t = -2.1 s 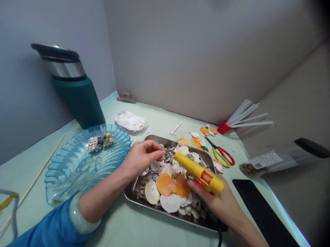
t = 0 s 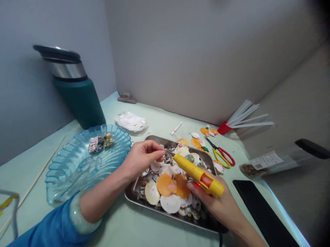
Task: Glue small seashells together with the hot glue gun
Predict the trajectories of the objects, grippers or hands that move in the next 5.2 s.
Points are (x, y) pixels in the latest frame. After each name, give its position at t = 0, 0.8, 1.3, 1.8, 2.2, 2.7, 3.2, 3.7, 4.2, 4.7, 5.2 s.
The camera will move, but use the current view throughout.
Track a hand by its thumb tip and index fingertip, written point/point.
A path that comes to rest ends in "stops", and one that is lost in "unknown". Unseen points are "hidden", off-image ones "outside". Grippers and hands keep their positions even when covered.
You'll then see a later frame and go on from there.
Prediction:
right hand: (189, 183)/(188, 181) (188, 183)/(191, 186) (187, 185)/(188, 187) (188, 183)/(192, 187) (188, 183)/(192, 187) (188, 184)/(191, 187) (188, 184)/(191, 186) (187, 185)/(190, 187) (189, 184)/(195, 189) (187, 184)/(190, 186) (191, 181)/(192, 181)

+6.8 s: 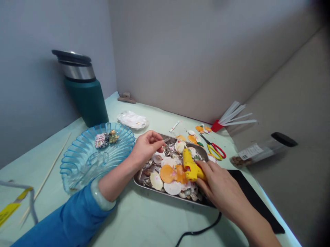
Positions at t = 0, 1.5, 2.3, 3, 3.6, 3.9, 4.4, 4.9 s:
yellow hot glue gun: (190, 167) (180, 177) stops
small speckled seashell cluster: (166, 143) (172, 146) (172, 146) (173, 146) (172, 147) stops
left hand: (167, 142)/(162, 141) (169, 146)/(166, 145) (167, 147)/(168, 148) (170, 146)/(171, 145) (169, 146)/(169, 146) stops
right hand: (198, 178)/(198, 166) (177, 147)/(176, 145) (175, 148)/(175, 147) (176, 148)/(176, 147) (174, 150)/(173, 149) (175, 151)/(173, 150) (174, 152)/(172, 151) (174, 152)/(172, 153)

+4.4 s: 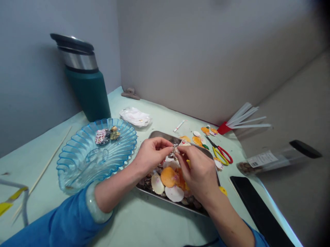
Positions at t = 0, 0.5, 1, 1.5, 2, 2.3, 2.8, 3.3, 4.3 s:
yellow hot glue gun: (186, 185) (186, 185) (186, 185) (186, 185) (186, 185) (186, 185) (186, 185) (186, 185) (215, 163)
left hand: (174, 148)/(172, 149) (174, 149)/(172, 149) (173, 148)/(172, 148) (174, 147)/(173, 147) (175, 148)/(175, 148) (176, 150)/(175, 148) (177, 148)/(175, 149) (177, 148)/(173, 149) (172, 141)/(168, 144)
right hand: (179, 154)/(177, 154) (178, 155)/(176, 155) (178, 156)/(176, 153) (179, 153)/(178, 149) (179, 152)/(178, 146) (183, 152)/(181, 145) (182, 153)/(179, 147) (180, 153)/(179, 147) (218, 173)/(214, 161)

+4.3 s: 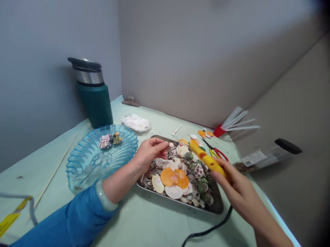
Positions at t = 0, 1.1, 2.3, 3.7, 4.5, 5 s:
yellow hot glue gun: (208, 161) (206, 155) (203, 163) (199, 167) (190, 173) (187, 175)
left hand: (170, 143)/(167, 146) (171, 143)/(166, 147) (174, 147)/(171, 144) stops
right hand: (212, 170)/(208, 160) (194, 164)/(193, 159) (192, 174)/(189, 165) (188, 176)/(190, 175) (189, 176)/(186, 168) (190, 179)/(186, 168)

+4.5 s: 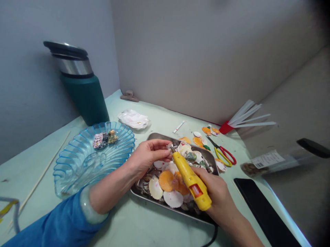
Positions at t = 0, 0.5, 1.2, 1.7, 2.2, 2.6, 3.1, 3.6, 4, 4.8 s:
yellow hot glue gun: (192, 181) (188, 182) (190, 182) (200, 178) (206, 171) (206, 171) (207, 171) (209, 165) stops
right hand: (191, 183)/(187, 173) (191, 184)/(187, 172) (190, 186)/(186, 173) (190, 182)/(188, 174) (193, 178)/(194, 177) (193, 179)/(193, 176) (193, 181)/(192, 176) (199, 177)/(201, 188) (200, 173)/(201, 190) (201, 170)/(203, 187)

